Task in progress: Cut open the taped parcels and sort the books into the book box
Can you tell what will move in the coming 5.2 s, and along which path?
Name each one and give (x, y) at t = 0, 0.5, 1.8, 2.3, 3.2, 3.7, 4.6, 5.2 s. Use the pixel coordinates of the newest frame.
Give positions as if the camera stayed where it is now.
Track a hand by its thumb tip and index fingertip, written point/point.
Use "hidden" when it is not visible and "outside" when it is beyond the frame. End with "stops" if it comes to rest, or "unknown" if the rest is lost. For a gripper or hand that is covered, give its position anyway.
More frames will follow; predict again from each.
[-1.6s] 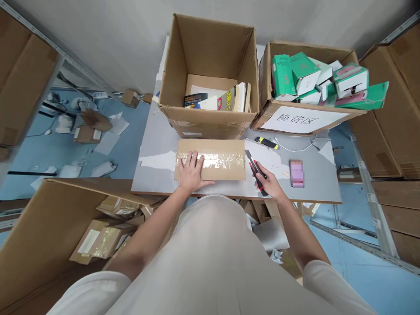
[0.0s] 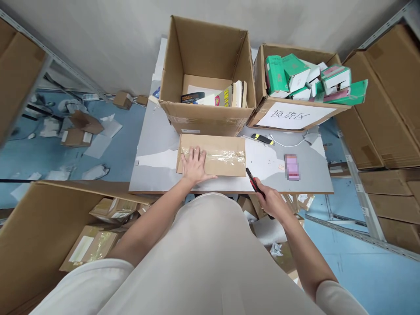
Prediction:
taped cardboard parcel: (211, 155) (212, 156) (217, 155) (219, 162) stops
red and black utility knife: (256, 186) (260, 173) (253, 173) (260, 168) (199, 158) (218, 159) (263, 173) (265, 172)
left hand: (216, 175)/(205, 151) (195, 173)/(174, 152) (189, 174)/(189, 168) (185, 165)/(185, 166) (196, 175)/(203, 166) (195, 175)/(201, 168) (224, 186)/(219, 162) (224, 182)/(218, 160)
right hand: (259, 192)/(254, 178) (259, 175)/(258, 172) (252, 172)/(252, 171) (260, 170)/(259, 166) (211, 160)/(194, 156) (230, 161)/(213, 159) (263, 172)/(263, 163) (264, 174)/(263, 163)

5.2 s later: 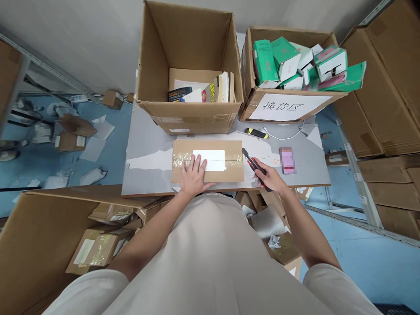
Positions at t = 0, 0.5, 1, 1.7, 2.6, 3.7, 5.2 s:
taped cardboard parcel: (207, 161) (208, 163) (208, 161) (208, 158) (207, 159) (199, 154) (199, 155)
red and black utility knife: (257, 170) (261, 177) (258, 197) (247, 177) (241, 166) (242, 144) (250, 169)
left hand: (215, 183)/(207, 161) (215, 185)/(207, 162) (215, 180)/(206, 159) (173, 143)/(177, 139) (185, 168)/(183, 163) (172, 171)/(163, 162) (208, 174)/(198, 151)
right hand: (255, 173)/(254, 160) (258, 177)/(255, 164) (254, 198)/(250, 184) (247, 175)/(247, 174) (240, 166)/(240, 165) (241, 145)/(241, 142) (248, 170)/(243, 159)

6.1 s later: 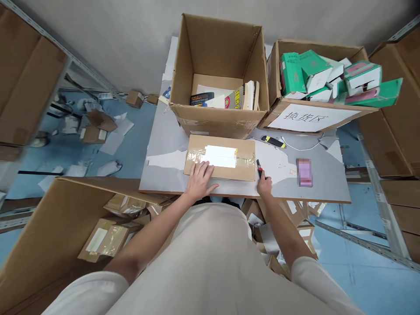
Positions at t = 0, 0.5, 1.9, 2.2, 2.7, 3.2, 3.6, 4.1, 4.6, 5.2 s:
taped cardboard parcel: (220, 157) (220, 160) (221, 165) (225, 167) (220, 171) (221, 173) (220, 166) (188, 151) (180, 151) (180, 151)
red and black utility knife: (261, 172) (256, 185) stops
green and white product box: hidden hidden (221, 164) (227, 163) (217, 160) (216, 160) (249, 159) (272, 162) (236, 169) (243, 167)
right hand: (259, 180)/(263, 172) (235, 157)/(232, 144) (231, 186)/(227, 178) (221, 177)/(211, 165) (222, 171)/(218, 163) (217, 171)/(220, 157) (255, 174)/(269, 160) (276, 173)/(292, 163) (236, 179)/(238, 170) (242, 178)/(236, 175)

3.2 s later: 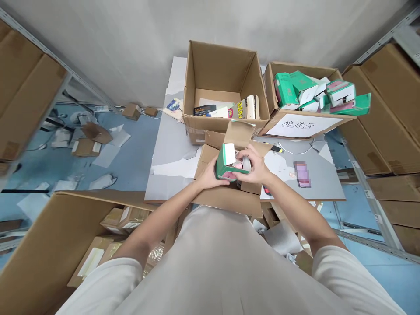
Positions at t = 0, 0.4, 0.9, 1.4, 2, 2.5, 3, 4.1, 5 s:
taped cardboard parcel: (231, 177) (231, 170) (198, 157) (192, 155) stops
green and white product box: (230, 163) (267, 158) (281, 162) (245, 173) (251, 170) (250, 170) (248, 179) hidden (244, 162)
pink bottle: hidden hidden hidden hidden hidden hidden (251, 177) (274, 152) (264, 150)
left hand: (230, 184)/(222, 156) (203, 210)/(210, 183) (164, 187)/(175, 181) (245, 204)/(238, 178) (238, 173)/(236, 162) (256, 182)/(246, 160) (254, 190)/(245, 164) unknown
right hand: (234, 172)/(237, 159) (272, 171)/(284, 158) (285, 171)/(299, 162) (245, 182)/(246, 174) (251, 180)/(245, 178) (250, 176)/(244, 171) (253, 184)/(249, 177) (288, 156)/(277, 137) (286, 124)/(270, 119)

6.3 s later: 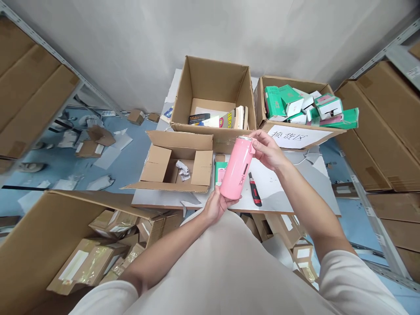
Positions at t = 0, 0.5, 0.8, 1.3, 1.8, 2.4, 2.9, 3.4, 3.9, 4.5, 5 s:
green and white product box: (220, 171) (221, 176) (221, 173) (227, 183) (231, 182) (229, 181) (224, 183) (229, 182) (230, 180) hidden hidden
pink bottle: (237, 168) (256, 161) (256, 162) (250, 159) (235, 181) hidden hidden hidden hidden hidden hidden
left hand: (217, 184)/(234, 183) (241, 187)/(219, 175) (228, 184)/(213, 174) (231, 192)/(221, 177) (233, 189)/(223, 178) (232, 190)/(225, 178) (231, 190)/(220, 173) (230, 190)/(224, 173) (196, 186)/(194, 175) (197, 186)/(195, 178) (197, 190)/(191, 179)
right hand: (253, 144)/(250, 140) (265, 162)/(271, 152) (266, 162)/(271, 153) (269, 162)/(273, 151) (231, 189)/(232, 180) (236, 187)/(239, 175) (226, 185)/(223, 175) (222, 193)/(224, 179) (227, 182)/(228, 175) unknown

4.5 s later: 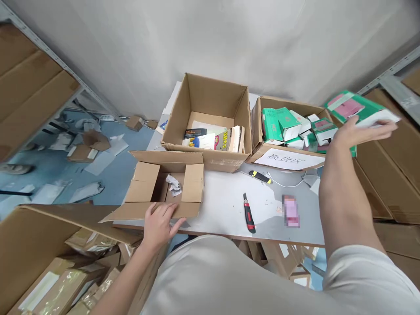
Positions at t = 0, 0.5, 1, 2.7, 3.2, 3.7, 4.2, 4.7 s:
taped cardboard parcel: (165, 185) (165, 186) (174, 183) (208, 200) (204, 207) (199, 213) outside outside
left hand: (183, 216)/(181, 207) (183, 222)/(177, 208) (145, 214)/(140, 203) unknown

